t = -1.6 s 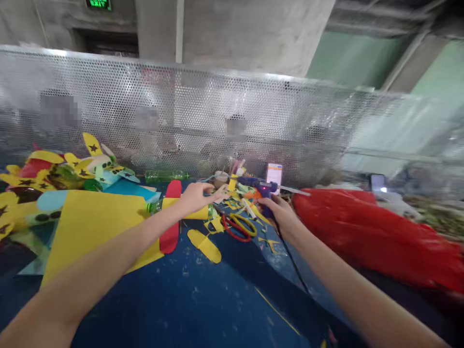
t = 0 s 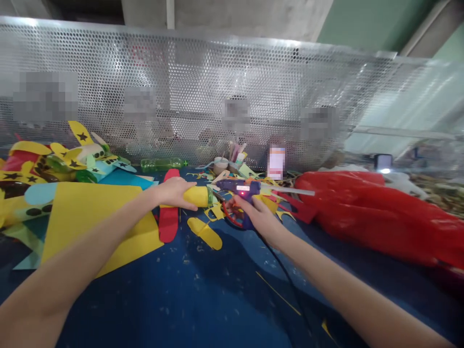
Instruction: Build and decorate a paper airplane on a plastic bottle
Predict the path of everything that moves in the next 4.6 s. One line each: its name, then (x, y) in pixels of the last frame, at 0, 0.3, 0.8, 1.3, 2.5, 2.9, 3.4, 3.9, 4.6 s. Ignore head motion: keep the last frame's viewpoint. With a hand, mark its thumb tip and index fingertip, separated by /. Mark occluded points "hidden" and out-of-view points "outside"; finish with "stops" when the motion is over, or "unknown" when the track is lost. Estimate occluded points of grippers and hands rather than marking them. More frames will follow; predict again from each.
blue hot glue gun: (243, 191) (234, 199) (230, 203) (230, 205) (230, 203) (226, 206) (278, 197) (281, 215) (284, 217)
yellow-wrapped bottle airplane with red wings: (181, 197) (186, 200) (186, 201) (185, 202) (185, 201) (184, 200) (184, 199) (184, 198) (191, 203)
small yellow paper tail piece: (205, 233) (205, 233) (205, 233) (205, 233) (205, 233) (205, 233) (205, 233) (205, 233) (237, 176)
left hand: (196, 208)/(196, 183) (199, 213)/(197, 190) (201, 214)/(197, 192) (202, 214)/(197, 193) (201, 214)/(198, 192) (201, 213)/(198, 191) (200, 212)/(199, 181) (193, 212)/(191, 186) (197, 213)/(197, 192)
right hand: (232, 194)/(232, 204) (223, 206)/(228, 220) (222, 209)/(228, 223) (222, 210)/(230, 226) (223, 210)/(232, 223) (220, 213)/(229, 228) (270, 191)/(270, 206) (283, 214)/(300, 231) (229, 180)/(227, 177)

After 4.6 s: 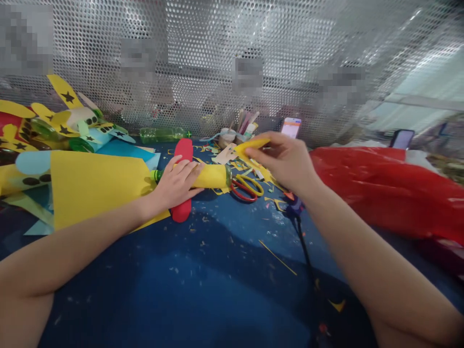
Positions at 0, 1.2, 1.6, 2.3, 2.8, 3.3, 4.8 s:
small yellow paper tail piece: (251, 147) (224, 181) (222, 179) (222, 181) (221, 181) (222, 177) (221, 169)
left hand: (203, 187)/(204, 165) (206, 193)/(209, 172) (206, 193)/(210, 172) (206, 194)/(211, 173) (205, 193)/(212, 181) (187, 150)/(188, 144) (174, 148)/(176, 169)
right hand: (244, 151)/(240, 148) (224, 174)/(224, 173) (222, 174)/(223, 173) (226, 177)/(224, 175) (224, 181)/(222, 178) (243, 152)/(233, 165) (228, 169)/(224, 163)

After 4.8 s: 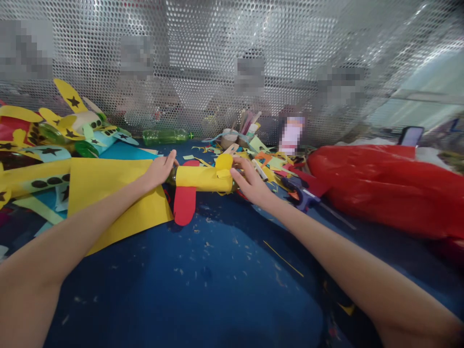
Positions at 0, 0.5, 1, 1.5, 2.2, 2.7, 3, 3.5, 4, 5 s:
yellow-wrapped bottle airplane with red wings: (199, 178) (200, 182) (199, 180) (189, 168) (191, 164) (194, 162) (196, 160) (195, 158) (195, 158) (199, 158)
small yellow paper tail piece: (224, 169) (227, 179) (226, 172) (213, 164) (215, 160) (217, 158) (219, 157) (218, 155) (217, 154) (222, 154)
left hand: (177, 149)/(179, 170) (180, 150)/(182, 168) (175, 149)/(179, 168) (153, 142)/(166, 159) (166, 148)/(165, 164) (170, 149)/(166, 162) (169, 157)/(168, 155) (167, 159)/(169, 154) (167, 158)/(168, 155) (171, 165)/(170, 157)
right hand: (231, 169)/(226, 163) (233, 168)/(225, 167) (229, 171)/(228, 163) (232, 183)/(234, 181) (233, 179)/(243, 177) (218, 190)/(215, 183) (220, 187)/(226, 183) (220, 187)/(222, 179) (220, 187)/(222, 179) (256, 157)/(259, 162)

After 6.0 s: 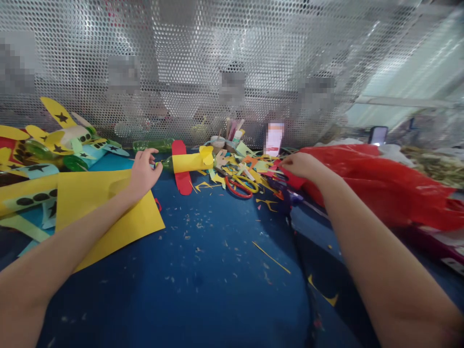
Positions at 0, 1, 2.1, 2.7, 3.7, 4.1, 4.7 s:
large yellow paper sheet: (107, 216) (107, 216) (102, 203) (178, 228) (191, 170) (192, 208) (197, 205)
left hand: (158, 164)/(159, 153) (176, 190)/(162, 193) (126, 219)/(137, 222) (182, 294)/(192, 274) (137, 186)/(142, 185) (166, 247)/(171, 245) (162, 226)/(156, 225)
right hand: (284, 164)/(281, 169) (244, 163)/(242, 166) (214, 197)/(215, 201) (231, 202)/(228, 206) (238, 184)/(228, 180) (226, 226)/(220, 224) (227, 215)/(234, 215)

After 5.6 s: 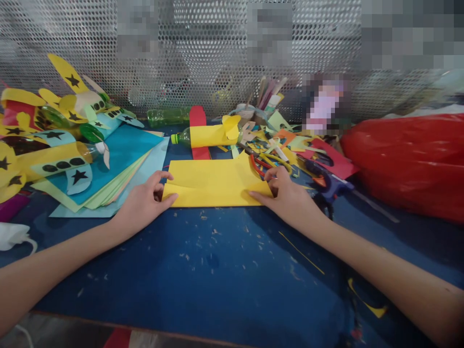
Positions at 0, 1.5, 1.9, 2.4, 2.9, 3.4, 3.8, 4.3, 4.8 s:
left hand: (175, 194)/(171, 181) (181, 204)/(209, 209) (192, 205)/(215, 205) (196, 214)/(211, 208) (200, 216)/(214, 210) (201, 218)/(213, 209) stops
right hand: (249, 189)/(265, 180) (251, 191)/(258, 195) (252, 191)/(258, 195) (253, 191)/(259, 196) (249, 201)/(243, 193) (235, 226)/(217, 207) (235, 226)/(221, 209) (249, 203)/(248, 213) (257, 196)/(261, 210)

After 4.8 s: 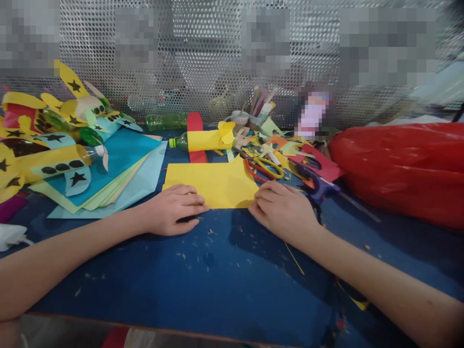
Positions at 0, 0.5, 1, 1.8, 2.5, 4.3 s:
large yellow paper sheet: (210, 185) (212, 185) (210, 185) (207, 185) (207, 185) (214, 156)
left hand: (198, 219)/(209, 210) (198, 220)/(209, 211) (198, 221)/(209, 211) (170, 201)/(160, 212) (177, 206)/(170, 195) (149, 155)/(181, 161)

